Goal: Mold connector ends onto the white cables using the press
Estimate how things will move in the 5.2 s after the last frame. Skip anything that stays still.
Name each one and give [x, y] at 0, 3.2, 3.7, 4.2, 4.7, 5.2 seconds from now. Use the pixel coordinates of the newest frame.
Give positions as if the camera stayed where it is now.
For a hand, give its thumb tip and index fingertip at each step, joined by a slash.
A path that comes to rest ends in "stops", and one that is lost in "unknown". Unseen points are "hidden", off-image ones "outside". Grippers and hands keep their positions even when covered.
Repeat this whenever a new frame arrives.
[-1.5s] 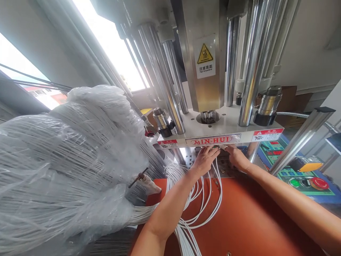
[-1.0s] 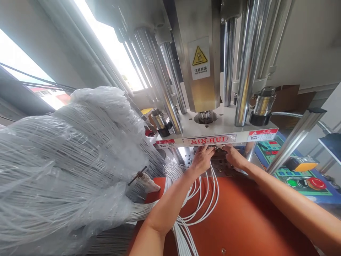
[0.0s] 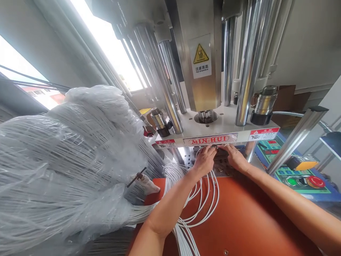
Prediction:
thick bundle of white cables: [185, 240] [185, 240] [185, 240] outside outside outside
left hand: [214, 158]/[219, 150] outside outside outside outside outside

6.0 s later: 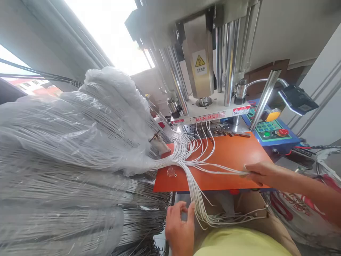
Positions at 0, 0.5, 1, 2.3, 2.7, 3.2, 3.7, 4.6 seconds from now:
metal fixture bar: [234, 134] [234, 134] [234, 134] [234, 134] [234, 134] [234, 134] [228, 128] [235, 147]
small bunch of white cables: [234, 171] [229, 181] [229, 179] [235, 179] [233, 178] [231, 173] [217, 160] [231, 169]
left hand: [196, 203]/[190, 200] [232, 187]/[235, 184] [236, 179]/[238, 183] [251, 178]/[248, 181] [245, 180]/[245, 165] [243, 163]/[245, 171] [230, 153]/[228, 155] [241, 162]/[241, 162]
right hand: [244, 177]/[251, 183] [238, 174]/[239, 176] unknown

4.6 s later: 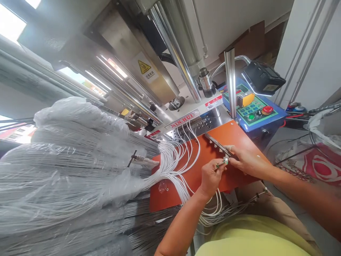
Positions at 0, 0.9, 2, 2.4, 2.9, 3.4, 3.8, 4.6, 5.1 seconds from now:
small bunch of white cables: [217, 174] [219, 175] [212, 170] [214, 170] [215, 170] [213, 169] [212, 168] [213, 169] [214, 170]
left hand: [225, 164]/[227, 163] [225, 164]/[227, 162] [216, 154]/[215, 153] [220, 158]/[221, 156] [218, 158]/[220, 155] [215, 152]/[217, 150] [208, 146]/[212, 148] [216, 153]/[217, 151] [216, 152]/[218, 152]

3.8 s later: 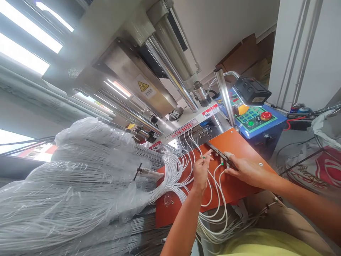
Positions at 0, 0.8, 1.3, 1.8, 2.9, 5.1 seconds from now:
left hand: [209, 156]/[214, 157] [218, 162]/[219, 160] [218, 162]/[220, 161] [217, 161]/[219, 161] [200, 157]/[201, 154] [217, 158]/[214, 158]

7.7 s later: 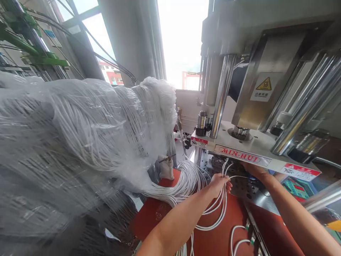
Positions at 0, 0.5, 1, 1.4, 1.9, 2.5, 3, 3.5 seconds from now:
metal fixture bar: [256, 231] [256, 231] [256, 231] outside [263, 246] [231, 165] [227, 161] [228, 161]
metal fixture bar: hidden [239, 164] [276, 215] [258, 205] [277, 222] stops
small bunch of white cables: [224, 178] [216, 177] [180, 144] hidden hidden hidden hidden hidden
small bunch of white cables: [237, 238] [237, 238] [237, 238] outside outside [228, 188] [224, 185] [226, 185]
left hand: [230, 174]/[229, 179] [222, 179]/[224, 182] [187, 140]/[182, 144] [252, 238]/[264, 230] [247, 232]/[252, 229] [224, 164]/[223, 157] [219, 155]/[221, 152] [218, 156]/[221, 154]

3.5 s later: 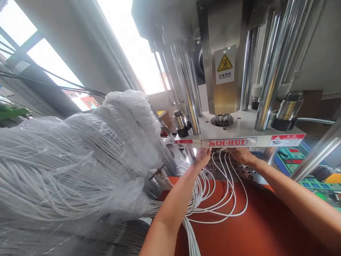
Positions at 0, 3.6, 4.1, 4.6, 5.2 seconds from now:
small bunch of white cables: [228, 173] [232, 178] stops
thick bundle of white cables: [192, 240] [192, 240] [192, 240] [192, 240] outside

